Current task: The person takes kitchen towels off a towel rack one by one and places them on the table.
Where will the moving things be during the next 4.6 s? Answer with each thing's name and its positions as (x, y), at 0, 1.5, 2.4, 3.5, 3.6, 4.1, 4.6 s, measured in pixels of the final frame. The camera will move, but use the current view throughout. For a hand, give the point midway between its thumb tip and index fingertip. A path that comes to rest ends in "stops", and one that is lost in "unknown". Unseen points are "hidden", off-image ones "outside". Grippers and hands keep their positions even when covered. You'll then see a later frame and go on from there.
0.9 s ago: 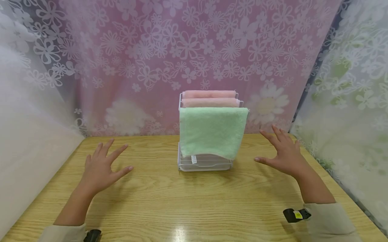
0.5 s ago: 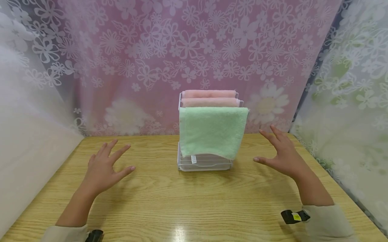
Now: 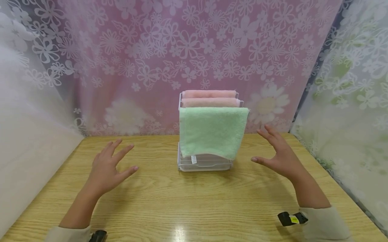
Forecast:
left hand: (141, 157) (150, 155) (159, 152) (174, 146) (175, 145) (178, 138) (185, 134)
right hand: (258, 144) (254, 140) (253, 129) (252, 119) (252, 118) (251, 116) (251, 115)

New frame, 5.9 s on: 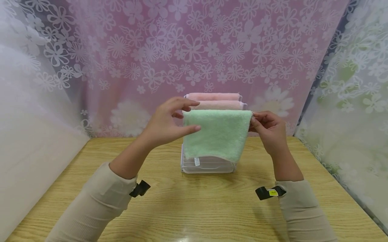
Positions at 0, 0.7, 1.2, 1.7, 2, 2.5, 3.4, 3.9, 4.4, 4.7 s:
left hand: (203, 116) (213, 115) (219, 115) (222, 114) (224, 114) (228, 115) (227, 112) (226, 106) (224, 109) (224, 110)

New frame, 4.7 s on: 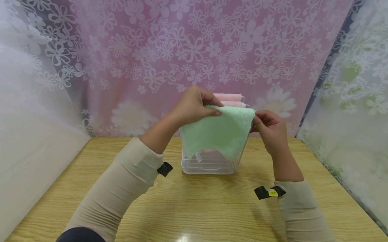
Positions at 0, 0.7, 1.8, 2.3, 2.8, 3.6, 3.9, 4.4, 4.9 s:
light green towel: (215, 130) (213, 135) (207, 138) (206, 139) (203, 140) (201, 141) (198, 141) (196, 139) (183, 150)
left hand: (225, 111) (222, 118) (212, 122) (208, 125) (205, 128) (199, 131) (194, 132) (187, 133) (177, 135)

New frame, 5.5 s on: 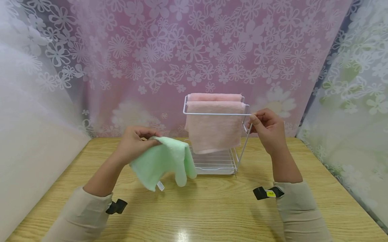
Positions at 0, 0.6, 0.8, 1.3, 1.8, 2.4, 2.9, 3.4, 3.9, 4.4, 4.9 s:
light green towel: (165, 160) (147, 167) (142, 170) (141, 168) (145, 165) (153, 159) (154, 155) (157, 149) (160, 149) (161, 152) (160, 153)
left hand: (166, 140) (154, 146) (151, 149) (149, 150) (154, 145) (162, 139) (163, 133) (165, 130) (168, 131) (167, 135) (168, 135)

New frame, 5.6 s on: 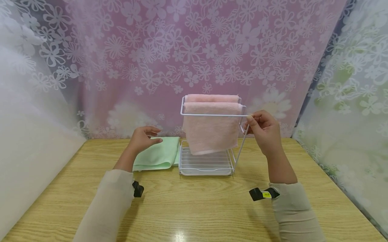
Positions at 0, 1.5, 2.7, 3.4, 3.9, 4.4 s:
left hand: (166, 136) (171, 130) (176, 125) (181, 120) (186, 115) (192, 111)

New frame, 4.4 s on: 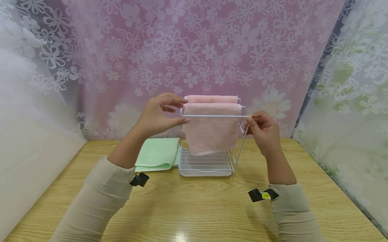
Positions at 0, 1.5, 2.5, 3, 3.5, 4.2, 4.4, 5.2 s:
left hand: (192, 112) (215, 106) (221, 108) (221, 108) (221, 105) (222, 101) (222, 102) (220, 107)

